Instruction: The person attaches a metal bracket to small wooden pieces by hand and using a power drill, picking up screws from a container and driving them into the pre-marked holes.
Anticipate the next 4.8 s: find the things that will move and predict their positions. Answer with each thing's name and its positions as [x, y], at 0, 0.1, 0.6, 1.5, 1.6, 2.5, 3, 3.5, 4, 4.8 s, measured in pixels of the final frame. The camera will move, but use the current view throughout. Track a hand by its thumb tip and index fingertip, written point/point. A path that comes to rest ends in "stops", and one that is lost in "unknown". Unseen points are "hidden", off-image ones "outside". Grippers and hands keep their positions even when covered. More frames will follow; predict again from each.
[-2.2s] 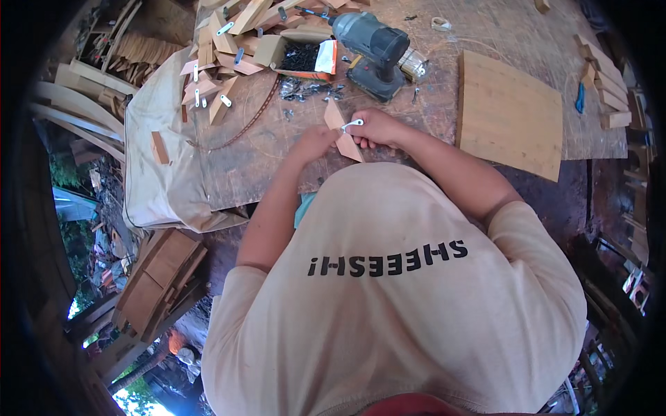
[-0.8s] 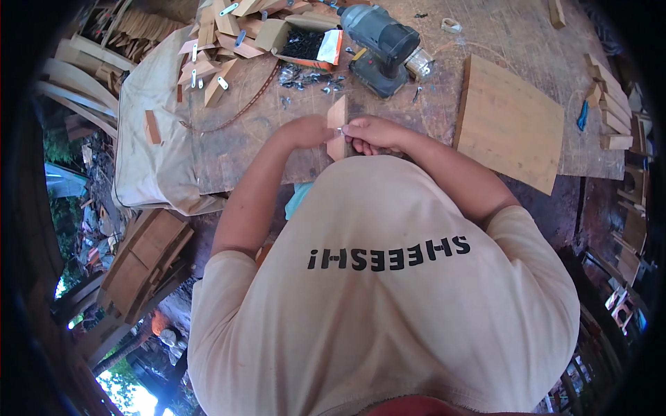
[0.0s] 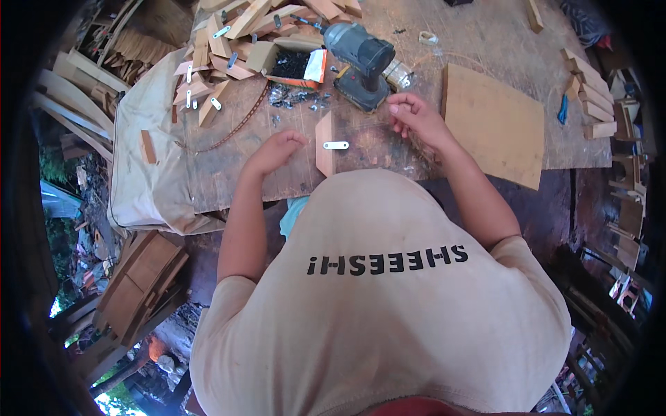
angled wooden block: [325, 144] [325, 144] [325, 144] [325, 144] [325, 144] [334, 145] [337, 144] [339, 143] [342, 145] [346, 148]
grey cordless drill: [359, 60] [359, 60] [374, 62] [419, 141] [419, 142] [365, 109] [360, 112] [358, 112] [356, 112] [373, 133]
small black screw: hidden hidden hidden [317, 127] [319, 131] [335, 139] [338, 140] [339, 140] hidden hidden
left hand: [297, 146]/[303, 145] [299, 149]/[308, 146] [294, 140]/[297, 126] [309, 128]/[315, 120] [311, 131]/[317, 123] [325, 145]/[337, 132] stops
right hand: [390, 107]/[387, 100] [381, 91]/[390, 68] [356, 77]/[359, 59] [422, 176]/[411, 149] [423, 175]/[411, 146] [369, 135]/[365, 118] [363, 135]/[363, 118] [362, 135]/[360, 117] [358, 136]/[354, 119] [377, 153]/[362, 135]

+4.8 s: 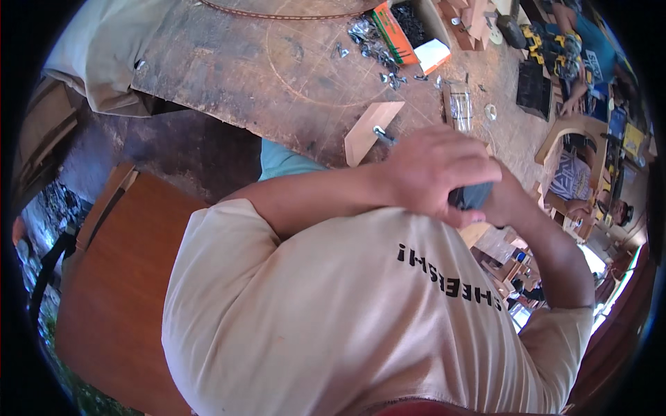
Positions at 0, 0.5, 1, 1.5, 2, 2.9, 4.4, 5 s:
angled wooden block: [369, 129] [369, 129] [369, 129] [369, 129] [369, 129] [361, 112] [356, 102] [354, 75]
flat metal bracket: [383, 136] [383, 136] [383, 136] [383, 136] [383, 136] [359, 126] [350, 117] [349, 88]
grey cordless drill: [470, 194] [474, 203] [468, 210] [456, 193] [458, 178] [451, 146] [451, 175] [452, 173]
left hand: [475, 215]/[490, 173] [478, 212]/[493, 174] [470, 215]/[491, 177] [455, 197]/[471, 162] [461, 177]/[474, 134] [344, 133]/[367, 102] [345, 114]/[364, 92] [347, 89]/[353, 62]
right hand: [455, 206]/[449, 176] [457, 214]/[449, 178] [456, 222]/[450, 188] [436, 202]/[435, 176] [445, 198]/[435, 160] [448, 175]/[443, 149] [434, 169]/[445, 160] [436, 167]/[444, 159]

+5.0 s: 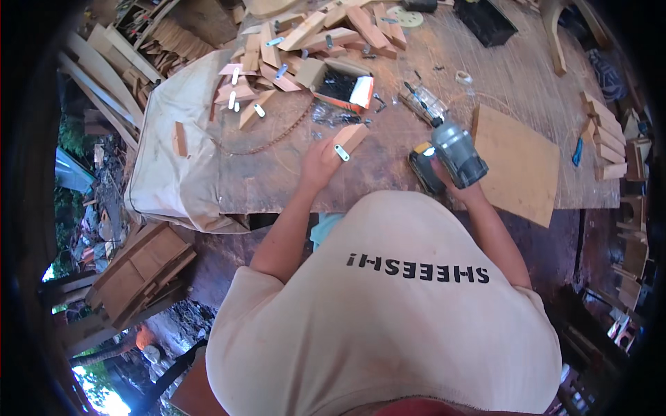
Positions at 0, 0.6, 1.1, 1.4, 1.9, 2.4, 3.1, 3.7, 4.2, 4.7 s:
angled wooden block: [346, 141] [326, 28] hidden hidden hidden hidden hidden hidden hidden hidden
grey cordless drill: [452, 156] [443, 160] [423, 157] [419, 157] [422, 136] [409, 139] [452, 161] [456, 158] stops
left hand: [342, 154]/[333, 135] [322, 39]/[314, 29] [326, 25]/[323, 12] [329, 41]/[329, 24] [306, 132]/[301, 120] [303, 139]/[301, 125] [317, 148]/[313, 130] [317, 147]/[314, 129] [316, 146]/[315, 137] [316, 146]/[314, 139]
right hand: [432, 162]/[436, 151] [425, 166]/[427, 151] [419, 173]/[422, 144] [414, 170]/[418, 146] [415, 161]/[421, 141] [407, 161]/[412, 136] [433, 166]/[436, 153] [435, 164]/[440, 150] [438, 157]/[440, 154] [438, 158]/[440, 154]

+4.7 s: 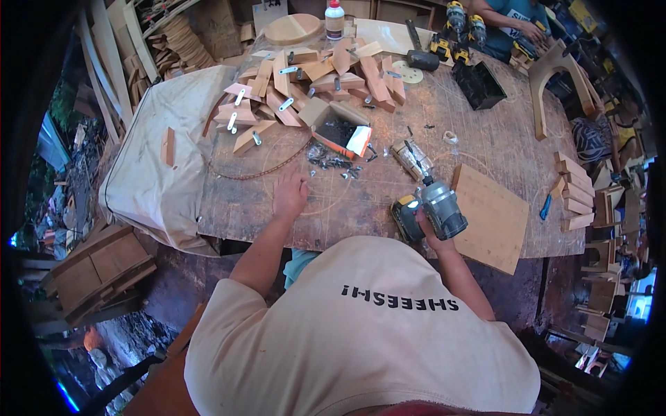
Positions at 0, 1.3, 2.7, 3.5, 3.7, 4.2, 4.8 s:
grey cordless drill: [436, 211] [436, 212] [435, 213] [435, 212] [435, 213] [421, 207] [419, 211]
right hand: [419, 210]/[421, 206] [419, 209]/[421, 208] [415, 214]/[422, 202] [415, 213]/[421, 203] [414, 215]/[420, 203] [397, 214]/[403, 198] [398, 226]/[407, 196]

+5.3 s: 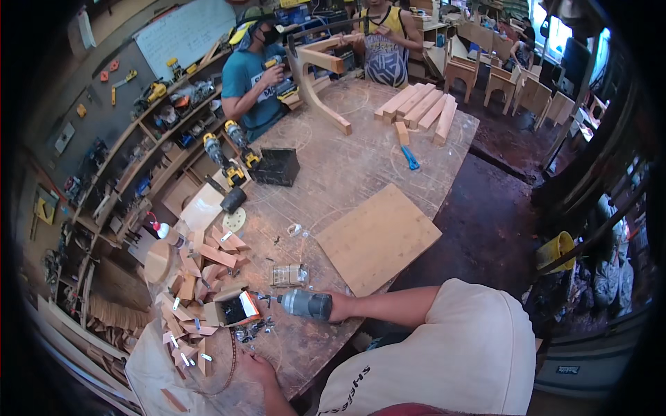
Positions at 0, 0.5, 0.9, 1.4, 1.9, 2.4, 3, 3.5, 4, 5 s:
angled wooden block: [402, 133] [402, 133] [402, 133] [396, 132] [398, 132] [403, 145] [358, 213] [342, 291] [306, 347] [308, 331]
heap of small metal brackets: [252, 331] [252, 331] [252, 331] [252, 331] [252, 331] [252, 331] [252, 331] [252, 331] [239, 338] [251, 337]
left hand: [256, 354]/[251, 351] [285, 363]/[266, 358] [294, 367]/[277, 374] [316, 342]/[296, 339] [326, 344]/[307, 345] [331, 336]/[313, 330] [302, 353]/[290, 339] [286, 328]/[281, 315] [261, 349]/[254, 335] [233, 348]/[232, 344]
right hand: [312, 319]/[301, 302] [304, 304]/[297, 290] [335, 263]/[316, 250] [397, 139]/[394, 131] [392, 143]/[389, 135] [407, 164]/[405, 150] [372, 226]/[370, 205] [360, 305]/[353, 269] [326, 342]/[311, 331] [320, 321]/[319, 315]

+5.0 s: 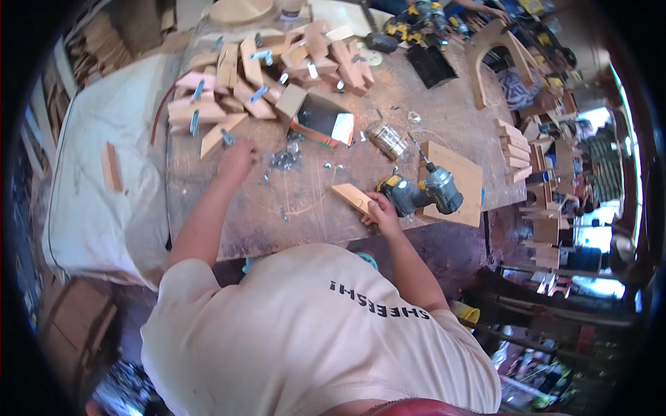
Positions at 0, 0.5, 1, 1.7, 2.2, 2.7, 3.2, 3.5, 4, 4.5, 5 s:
heap of small metal brackets: [285, 157] [290, 152] [287, 157] [323, 168] [316, 171] [327, 174] [350, 160] [355, 152] [364, 136] [359, 139] [359, 139]
left hand: [252, 152]/[254, 148] [292, 179]/[299, 158] [293, 187]/[289, 147] [323, 181]/[329, 150] [309, 188]/[308, 151] [326, 194]/[329, 157] [347, 159]/[357, 139] [355, 144]/[362, 125] [385, 163]/[394, 149] [266, 237]/[267, 203] [335, 192]/[341, 167]

